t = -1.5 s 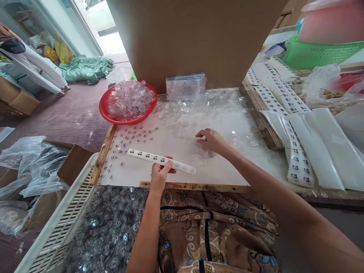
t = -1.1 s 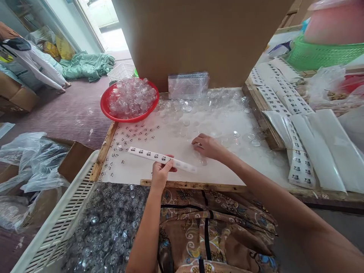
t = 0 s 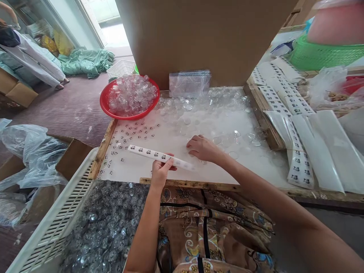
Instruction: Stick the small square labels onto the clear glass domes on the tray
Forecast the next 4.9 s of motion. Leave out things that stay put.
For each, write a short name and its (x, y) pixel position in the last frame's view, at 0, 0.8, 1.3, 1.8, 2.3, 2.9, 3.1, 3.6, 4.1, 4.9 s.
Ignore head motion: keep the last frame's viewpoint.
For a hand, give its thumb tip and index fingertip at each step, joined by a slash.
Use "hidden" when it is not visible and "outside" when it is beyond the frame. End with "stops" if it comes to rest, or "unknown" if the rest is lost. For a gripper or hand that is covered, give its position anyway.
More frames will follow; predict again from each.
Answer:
right hand: (191, 152)/(188, 149) (202, 151)/(198, 148) (205, 154)/(201, 150) (209, 158)/(207, 157) (203, 150)/(198, 149) (210, 152)/(199, 149) (214, 155)/(201, 149) (211, 147)/(206, 144) (191, 156)/(187, 155) (192, 153)/(190, 153)

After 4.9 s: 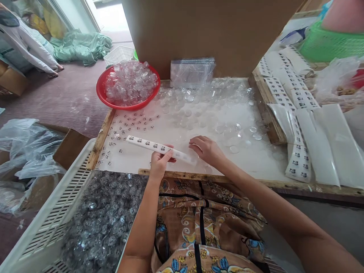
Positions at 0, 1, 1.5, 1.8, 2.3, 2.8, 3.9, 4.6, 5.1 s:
white label backing strip: (162, 148) (149, 150) (149, 150) (152, 152) (151, 153) (150, 152) (147, 150) stops
small square printed label: (155, 146) (147, 150) stops
small square printed label: (147, 143) (139, 152) stops
small square printed label: (139, 140) (131, 153) stops
left hand: (174, 150)/(173, 148) (158, 148)/(157, 145) stops
right hand: (191, 145)/(189, 146) (203, 137)/(198, 136) (191, 150)/(187, 149) (190, 157)/(186, 155) (184, 161)/(181, 155) (178, 162)/(171, 165) (188, 163)/(174, 163) (192, 148)/(188, 149) (192, 144)/(190, 146)

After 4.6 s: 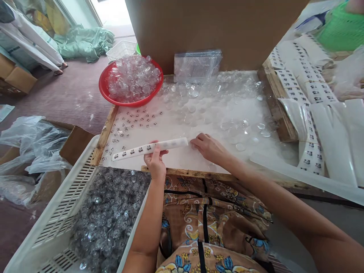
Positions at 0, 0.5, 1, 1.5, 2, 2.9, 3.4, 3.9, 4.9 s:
white label backing strip: (150, 148) (149, 147) (149, 148) (149, 147) (150, 148) (148, 154) (148, 176) (149, 179) (159, 178)
small square printed label: (149, 148) (148, 147) (148, 148) (148, 147) (149, 147) (146, 154) (150, 176) (150, 178) (153, 178)
small square printed label: (140, 149) (140, 150) (140, 150) (139, 150) (141, 149) (138, 155) (140, 176) (141, 179) (143, 179)
small square printed label: (133, 152) (131, 151) (132, 152) (132, 152) (133, 151) (130, 157) (130, 177) (132, 180) (134, 179)
left hand: (157, 144)/(156, 142) (157, 145)/(156, 142) (158, 145)/(156, 142) (158, 144)/(157, 142) (159, 144)/(157, 142) (156, 151)/(155, 148) (160, 174)/(159, 171) (161, 177)/(159, 173) (159, 177)/(160, 173)
right hand: (195, 145)/(191, 146) (195, 141)/(193, 143) (199, 142)/(194, 144) (207, 151)/(200, 148) (208, 149)/(205, 143) (215, 154)/(211, 150) (209, 155)/(207, 153) (206, 159)/(205, 158) (175, 177)/(173, 179)

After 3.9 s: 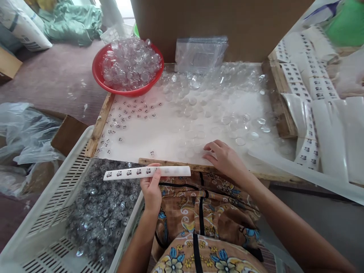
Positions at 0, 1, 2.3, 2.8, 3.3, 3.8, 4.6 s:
white label backing strip: (147, 171) (158, 171) (158, 169) (157, 169) (160, 170) (161, 169) (169, 175)
small square printed label: hidden (170, 170) (175, 131) (162, 141) stops
small square printed label: hidden (161, 170) (160, 168) (156, 168) (175, 140) (179, 144) (171, 141)
small square printed label: (148, 171) (151, 171) (152, 168) (151, 168) (152, 168) (153, 167) (162, 170)
small square printed label: (139, 171) (141, 171) (142, 168) (141, 168) (142, 168) (143, 167) (154, 168)
small square printed label: (129, 172) (132, 172) (133, 168) (131, 167) (133, 167) (135, 166) (146, 166)
left hand: (159, 170)/(158, 166) (157, 170)/(159, 166) (156, 168)/(159, 164) (153, 167)/(150, 158) (150, 169)/(156, 162) (151, 167)/(158, 162) (171, 175)/(170, 172)
right hand: (205, 153)/(204, 151) (175, 170)/(172, 172) (176, 130)/(174, 131) (156, 164)/(155, 161) (174, 142)/(177, 144) (181, 143)/(182, 144) (160, 168)/(160, 168)

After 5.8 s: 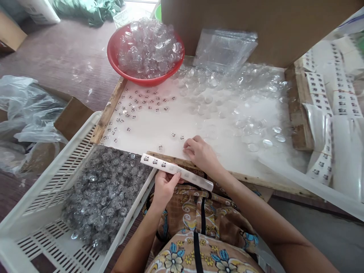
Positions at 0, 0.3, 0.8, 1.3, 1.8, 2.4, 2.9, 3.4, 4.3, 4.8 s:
small square printed label: (184, 149) (180, 150) (173, 150) stops
small square printed label: (164, 165) (166, 164) (184, 149) (199, 142) (198, 142) (200, 152) stops
clear glass dome: (184, 150) (175, 150) stops
right hand: (187, 149)/(185, 148) (175, 149)/(171, 146) (185, 149)/(187, 152) (201, 140)/(204, 142) (200, 141)/(203, 143) (201, 149)/(204, 152) (201, 152)/(203, 154) (200, 151)/(202, 153) stops

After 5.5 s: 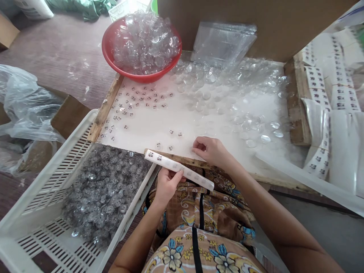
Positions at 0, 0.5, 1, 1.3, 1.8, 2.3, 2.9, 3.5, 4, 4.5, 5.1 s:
small square printed label: (192, 149) (192, 149) (192, 149) (191, 150) (185, 148) (167, 141) stops
small square printed label: (159, 158) (159, 158) (159, 158) (159, 158) (159, 158) (157, 158) (161, 158) (163, 158) (182, 145) (203, 128) (200, 131)
clear glass dome: (192, 150) (192, 150) (192, 150) (191, 150) (185, 148) (167, 141) stops
right hand: (195, 149)/(196, 151) (196, 149)/(196, 152) (195, 148)/(193, 151) (194, 148)/(191, 143) (188, 149)/(185, 147) (195, 139)/(192, 136) (202, 139)/(198, 137) (167, 160)/(165, 159) (186, 144)/(188, 147) (206, 128)/(209, 130) (204, 131)/(203, 131)

